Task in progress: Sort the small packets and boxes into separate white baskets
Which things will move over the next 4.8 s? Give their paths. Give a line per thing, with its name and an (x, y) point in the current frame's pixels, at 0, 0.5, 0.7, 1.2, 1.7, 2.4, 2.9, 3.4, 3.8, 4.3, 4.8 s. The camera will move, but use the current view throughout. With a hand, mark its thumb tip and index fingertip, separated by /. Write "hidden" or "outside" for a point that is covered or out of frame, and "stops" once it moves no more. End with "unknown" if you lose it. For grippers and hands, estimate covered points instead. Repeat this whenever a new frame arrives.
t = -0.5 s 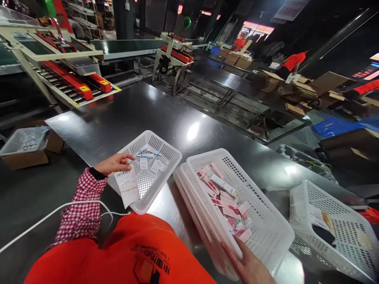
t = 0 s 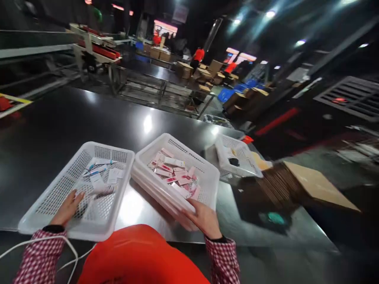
white basket with pink packets: (176, 175) (193, 177) (193, 177) (193, 177) (193, 177) (193, 177) (193, 177) (193, 177) (193, 177) (183, 177) (205, 171)
white barcode label: (174, 163) (174, 163) (174, 161) (152, 170) (135, 191) (141, 185) (141, 187) (141, 187) (175, 158) hidden hidden
right hand: (184, 209)/(187, 200) (191, 179)/(187, 176) (185, 167)/(183, 165) (170, 182)/(165, 179) (151, 199)/(147, 197) (151, 200)/(143, 198) (152, 202)/(142, 200) (154, 202)/(141, 200) (176, 167)/(166, 166) (208, 197)/(208, 197) (242, 199)/(236, 188)

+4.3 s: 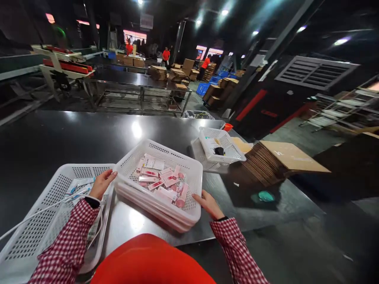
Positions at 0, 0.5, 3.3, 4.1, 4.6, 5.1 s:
white basket with pink packets: (161, 180) (172, 172) (229, 199) (227, 196) (228, 197) (230, 197)
white label with yellow corner: hidden hidden (150, 170) (137, 161) (128, 163) (130, 164)
left hand: (117, 171)/(114, 169) (125, 156)/(119, 154) (147, 173)/(143, 170) (136, 168)/(134, 164) (130, 167)/(126, 163) (129, 166)/(128, 163)
right hand: (194, 193)/(196, 193) (217, 189)/(214, 179) (231, 228)/(239, 236) (232, 227)/(244, 236) stops

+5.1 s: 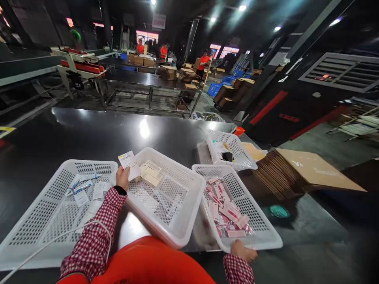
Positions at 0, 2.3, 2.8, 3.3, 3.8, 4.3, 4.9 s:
white basket with a few beige boxes: (164, 193) (167, 189) (165, 144) (171, 141) (171, 146) stops
white basket with silver boxes: hidden (162, 223) (162, 223) (160, 194) stops
white label with yellow corner: (129, 165) (160, 141) stops
slim silver boxes: hidden hidden (171, 206) (171, 206) (171, 206) (164, 199) (156, 191)
left hand: (128, 166)/(128, 163) (120, 164)/(120, 163) (131, 137)/(125, 132) (118, 182)/(116, 173) stops
right hand: (236, 240)/(246, 250) (206, 193)/(203, 193) (202, 156)/(200, 151) (187, 150)/(188, 149) (187, 159)/(189, 157) unknown

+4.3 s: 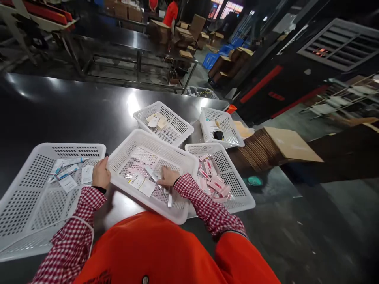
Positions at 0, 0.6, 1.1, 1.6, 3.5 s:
white basket with silver boxes: (153, 174) (153, 175) (153, 174) (153, 168) (130, 162)
slim silver boxes: (158, 178) (149, 171) (145, 167) (160, 158) (140, 167)
left hand: (106, 169)/(106, 157) (106, 168)/(106, 157) (106, 169)/(105, 157) (109, 154)/(106, 144) (88, 185)/(83, 182)

